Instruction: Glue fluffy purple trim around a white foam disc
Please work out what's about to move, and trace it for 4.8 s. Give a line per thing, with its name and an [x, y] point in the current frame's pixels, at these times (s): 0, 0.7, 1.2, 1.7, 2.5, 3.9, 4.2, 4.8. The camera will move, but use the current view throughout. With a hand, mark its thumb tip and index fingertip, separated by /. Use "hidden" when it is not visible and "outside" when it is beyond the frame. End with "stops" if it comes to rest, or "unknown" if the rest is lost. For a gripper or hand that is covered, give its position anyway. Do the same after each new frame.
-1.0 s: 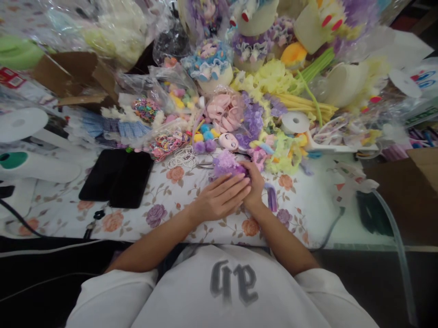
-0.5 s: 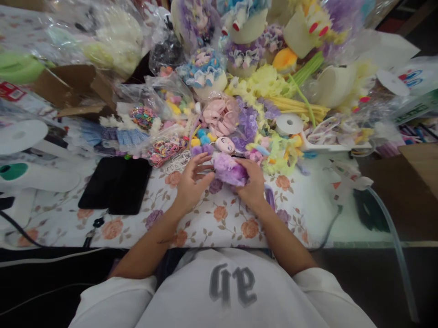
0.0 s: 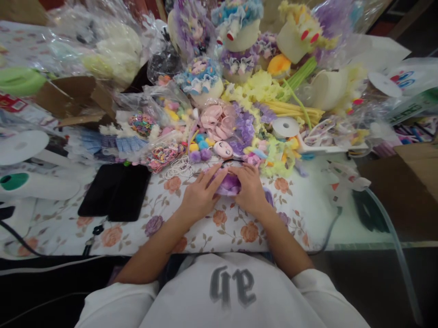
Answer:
foam disc with fluffy purple trim: [228, 182] [228, 176] [229, 174] [230, 174] [229, 175] [214, 171] [214, 172] [219, 174]
left hand: [219, 188]/[226, 169] [201, 181]/[197, 166] [96, 194]/[76, 177] [104, 200]/[95, 186] [117, 193]/[88, 177] [211, 175]/[211, 161] [212, 176]/[212, 162] [215, 181]/[217, 165]
right hand: [232, 188]/[224, 172] [224, 186]/[231, 165] [226, 183]/[234, 166] [226, 183]/[234, 166] [226, 183]/[233, 167] [228, 185]/[225, 186] [218, 187]/[221, 182] [224, 187]/[219, 184]

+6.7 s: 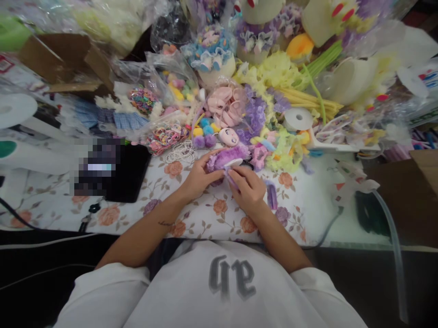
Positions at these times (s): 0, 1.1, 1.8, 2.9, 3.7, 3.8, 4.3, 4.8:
foam disc with fluffy purple trim: [227, 160] [220, 159] [211, 148] [210, 149] [213, 152] stops
white hot glue gun: [355, 180] [355, 180] [355, 180] [265, 171] [246, 179] stops
left hand: [225, 172]/[224, 150] [220, 168]/[225, 147] [211, 160]/[212, 138] [208, 161]/[207, 142] [210, 164]/[213, 145] stops
right hand: [233, 178]/[226, 173] [224, 170]/[224, 170] [276, 163]/[272, 163] [251, 191]/[249, 181] [238, 192]/[237, 199] stops

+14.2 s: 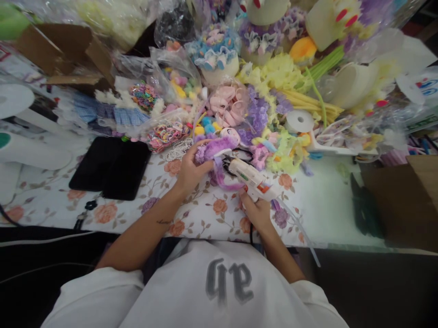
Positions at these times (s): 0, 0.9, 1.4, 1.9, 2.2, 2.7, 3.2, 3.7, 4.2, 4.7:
foam disc with fluffy purple trim: [215, 150] [212, 148] [208, 144] [212, 148] [211, 150] [214, 149] [218, 152] stops
white hot glue gun: [253, 179] [253, 178] [361, 186] [352, 183] stops
left hand: [212, 162]/[210, 142] [213, 156]/[210, 143] [210, 154]/[200, 134] [216, 161]/[214, 146] [212, 164]/[212, 140] [214, 163]/[211, 140] unknown
right hand: [241, 190]/[242, 205] [240, 189]/[238, 198] [336, 190]/[334, 194] [334, 200]/[346, 210] [252, 180]/[252, 181] [218, 164]/[226, 164] [222, 166]/[229, 165] [229, 165]/[232, 165] [221, 169]/[222, 166] [226, 168]/[222, 166]

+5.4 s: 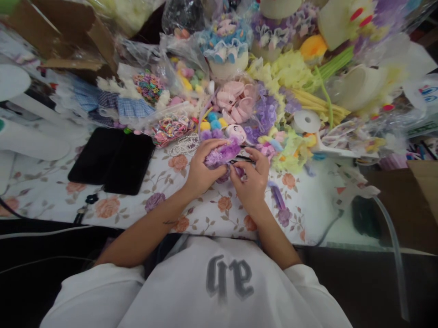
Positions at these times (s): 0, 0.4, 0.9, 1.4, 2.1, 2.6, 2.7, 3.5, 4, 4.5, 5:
left hand: [223, 164]/[229, 144] [224, 165]/[229, 145] [224, 165]/[230, 146] [225, 165]/[231, 146] [236, 166]/[232, 145] stops

